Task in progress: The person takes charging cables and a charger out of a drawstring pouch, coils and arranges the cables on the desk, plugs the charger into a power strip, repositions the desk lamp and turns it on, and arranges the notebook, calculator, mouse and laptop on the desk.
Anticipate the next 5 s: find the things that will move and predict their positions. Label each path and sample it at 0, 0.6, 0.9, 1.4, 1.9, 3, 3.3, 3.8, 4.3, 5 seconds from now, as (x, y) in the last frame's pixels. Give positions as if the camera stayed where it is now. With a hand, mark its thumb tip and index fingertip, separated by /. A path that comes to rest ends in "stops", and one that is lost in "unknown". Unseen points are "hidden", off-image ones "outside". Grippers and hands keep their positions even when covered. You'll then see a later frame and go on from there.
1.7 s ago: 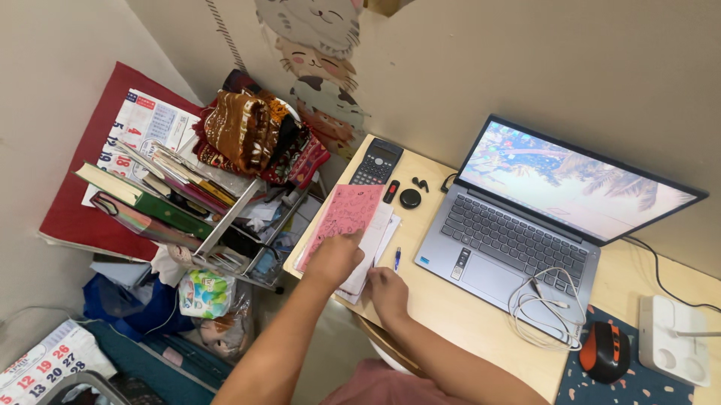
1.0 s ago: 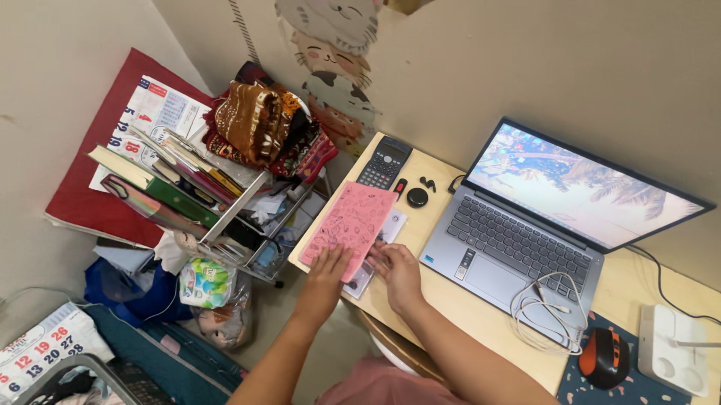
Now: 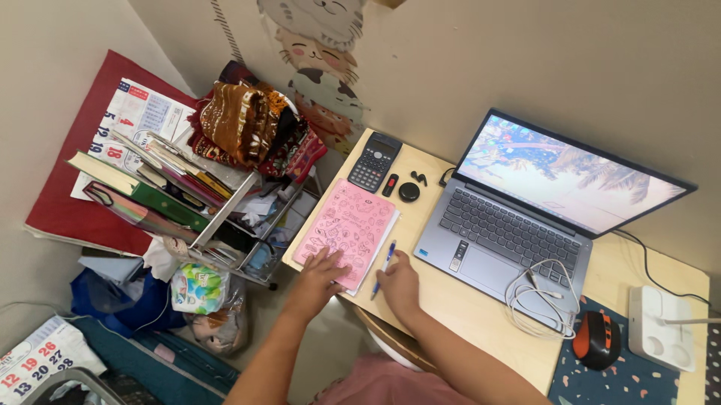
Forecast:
white USB charging cable: (541, 297) (541, 297) (541, 297) (541, 297) (541, 285) (534, 339) (551, 354) (477, 306) (454, 307) (499, 321)
left hand: (342, 291)/(349, 268) (360, 282)/(362, 259) (358, 281)/(362, 259) (426, 278)/(433, 261) (533, 286)/(531, 292) (541, 296)/(521, 299) (563, 298)/(552, 283) (431, 276)/(423, 274) (422, 280)/(421, 277) (517, 279)/(512, 273)
right hand: (379, 273)/(395, 252) (374, 271)/(388, 254) (374, 270)/(389, 254) (484, 276)/(490, 268) (554, 306)/(553, 304) (595, 335)/(594, 323) (594, 342)/(591, 328) (603, 320)/(603, 309) (548, 327)/(532, 310) (624, 329)/(673, 317)

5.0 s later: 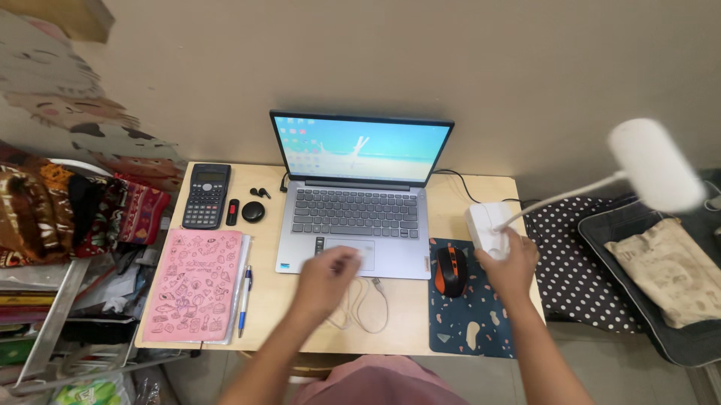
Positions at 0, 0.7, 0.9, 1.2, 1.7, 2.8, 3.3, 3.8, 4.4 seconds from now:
white USB charging cable: (363, 304) (392, 320) (393, 324) (391, 324) (391, 323) (399, 316) (388, 319) (359, 294) (359, 294)
white gooseneck desk lamp: (491, 230) (444, 235) (440, 234) (437, 233) (434, 232) (430, 235) (436, 241) (521, 230) (526, 232)
left hand: (360, 260)/(359, 255) (421, 252)/(413, 263) (418, 254)/(410, 259) (410, 262)/(412, 255) (400, 263)/(408, 253) (398, 270)/(409, 256) (409, 267)/(407, 249) (434, 292)/(431, 257) (527, 265)/(512, 242)
right hand: (478, 251)/(504, 225) (442, 268)/(455, 231) (436, 268)/(451, 231) (431, 267)/(450, 229) (428, 265)/(447, 225) (424, 271)/(441, 230) (423, 271)/(445, 235) (492, 249)/(518, 230) (512, 258)/(513, 233)

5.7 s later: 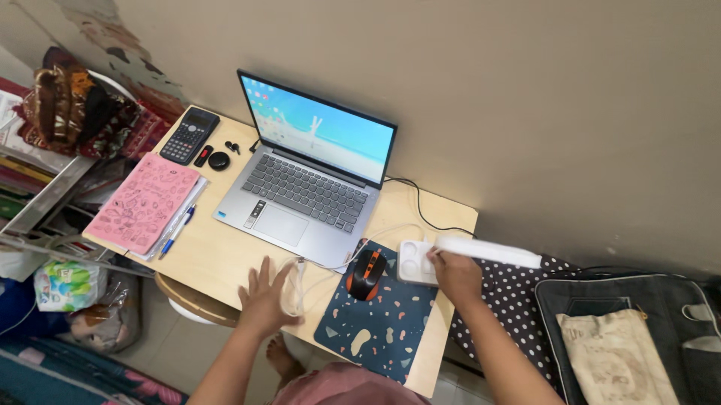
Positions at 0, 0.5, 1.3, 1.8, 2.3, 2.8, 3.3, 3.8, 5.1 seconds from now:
white USB charging cable: (302, 281) (332, 288) (384, 219) (393, 212) (410, 205) (416, 196) (411, 203) (436, 156) (468, 178)
white gooseneck desk lamp: (420, 262) (422, 252) (429, 236) (432, 231) (427, 243) (431, 233) (440, 239) stops
left hand: (299, 323)/(293, 261) (294, 273)/(293, 273) (391, 181)/(405, 168) (381, 233)/(373, 218) (396, 171)/(396, 174) (389, 178)/(394, 172) (394, 182)/(391, 180) (423, 105)/(420, 106) (373, 158)/(362, 161)
right hand: (430, 255)/(434, 255) (432, 250)/(437, 252) (439, 229)/(446, 234) (418, 237)/(441, 227) (415, 265)/(435, 233) (415, 254)/(441, 224) (428, 247)/(431, 249) (471, 177)/(466, 174) (486, 180)/(488, 180)

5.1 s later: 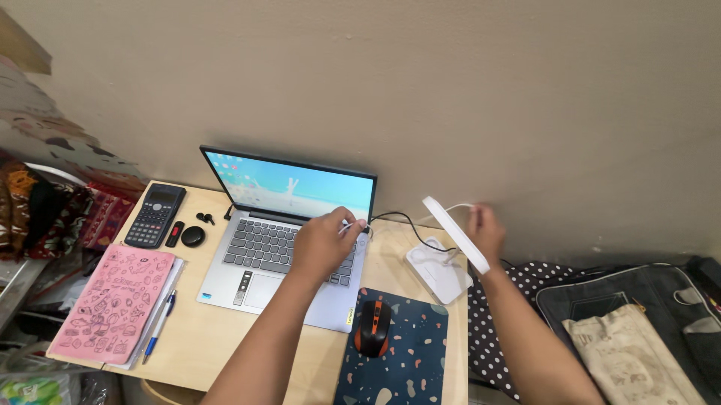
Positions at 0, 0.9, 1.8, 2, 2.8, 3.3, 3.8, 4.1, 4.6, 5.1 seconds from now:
white USB charging cable: (453, 207) (386, 235) (486, 244) (493, 251) (400, 224) (470, 234) (477, 234) (492, 245) (478, 262) (476, 276)
left hand: (364, 221)/(352, 225) (369, 222)/(360, 226) (366, 220)/(356, 224) (371, 223)/(365, 227) (377, 218)/(370, 223) (373, 219)/(365, 226) (390, 229)/(385, 232) (409, 242)/(398, 230) (384, 265)/(390, 258) (328, 264)/(334, 257)
right hand: (473, 209)/(475, 209) (444, 235)/(437, 228) (531, 254)/(537, 259) (545, 262)/(548, 266) (460, 240)/(459, 238) (482, 233)/(482, 230) (497, 233)/(499, 240) (525, 248)/(527, 257) (429, 270)/(434, 270) (383, 245)/(383, 239)

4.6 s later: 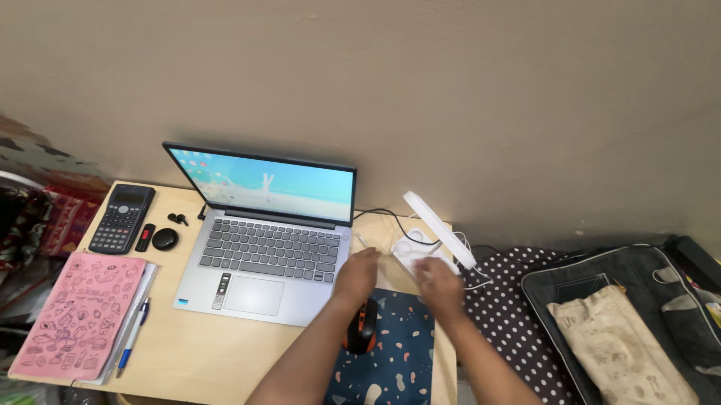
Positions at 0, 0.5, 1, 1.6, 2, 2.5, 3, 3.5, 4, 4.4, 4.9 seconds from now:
white USB charging cable: (467, 254) (466, 269) (470, 264) (468, 265) (467, 271) (467, 268) (471, 274) (465, 271) (465, 267) (462, 269) (446, 255)
left hand: (371, 261)/(378, 254) (312, 263)/(318, 256) (323, 291)/(329, 286) (325, 318)/(325, 302) (326, 318)/(328, 302) (327, 319)/(329, 302) (328, 319)/(330, 304) (324, 318)/(331, 305) (324, 318)/(330, 306) (320, 318)/(327, 307) (316, 320)/(323, 308)
right hand: (417, 265)/(423, 264) (371, 240)/(371, 233) (371, 246)/(364, 239) (361, 255)/(359, 247) (365, 256)/(362, 250) (362, 253)/(363, 250) (363, 254)/(358, 248) (363, 255)/(354, 251) (362, 253)/(359, 251) (352, 255)/(352, 249) (404, 285)/(416, 269)

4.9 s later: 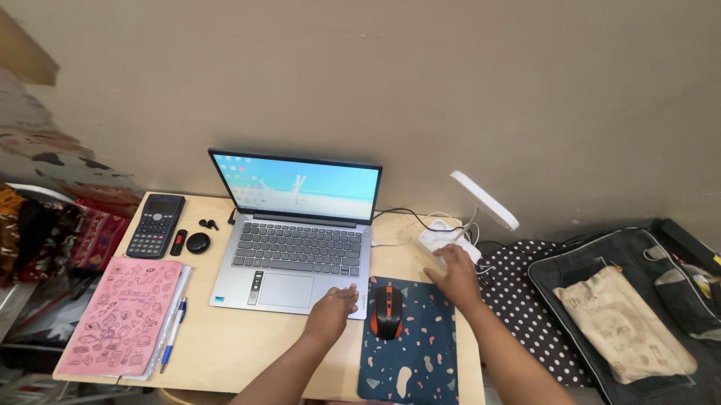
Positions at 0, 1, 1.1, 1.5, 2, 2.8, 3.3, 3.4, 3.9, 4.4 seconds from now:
white gooseneck desk lamp: (448, 244) (430, 247) (429, 248) (425, 245) stops
left hand: (352, 307)/(357, 297) (351, 308)/(356, 298) (350, 307)/(355, 297) (349, 308)/(355, 298) (348, 306)/(351, 293) (446, 308)/(443, 269) (444, 310)/(442, 269) stops
right hand: (429, 270)/(439, 255) (420, 274)/(448, 244) (420, 274)/(448, 245) (420, 272)/(423, 252) (423, 271)/(432, 250) (459, 224)/(468, 200) (483, 203)/(484, 190) (480, 204)/(480, 191) (440, 257)/(444, 244) (433, 271)/(421, 250)

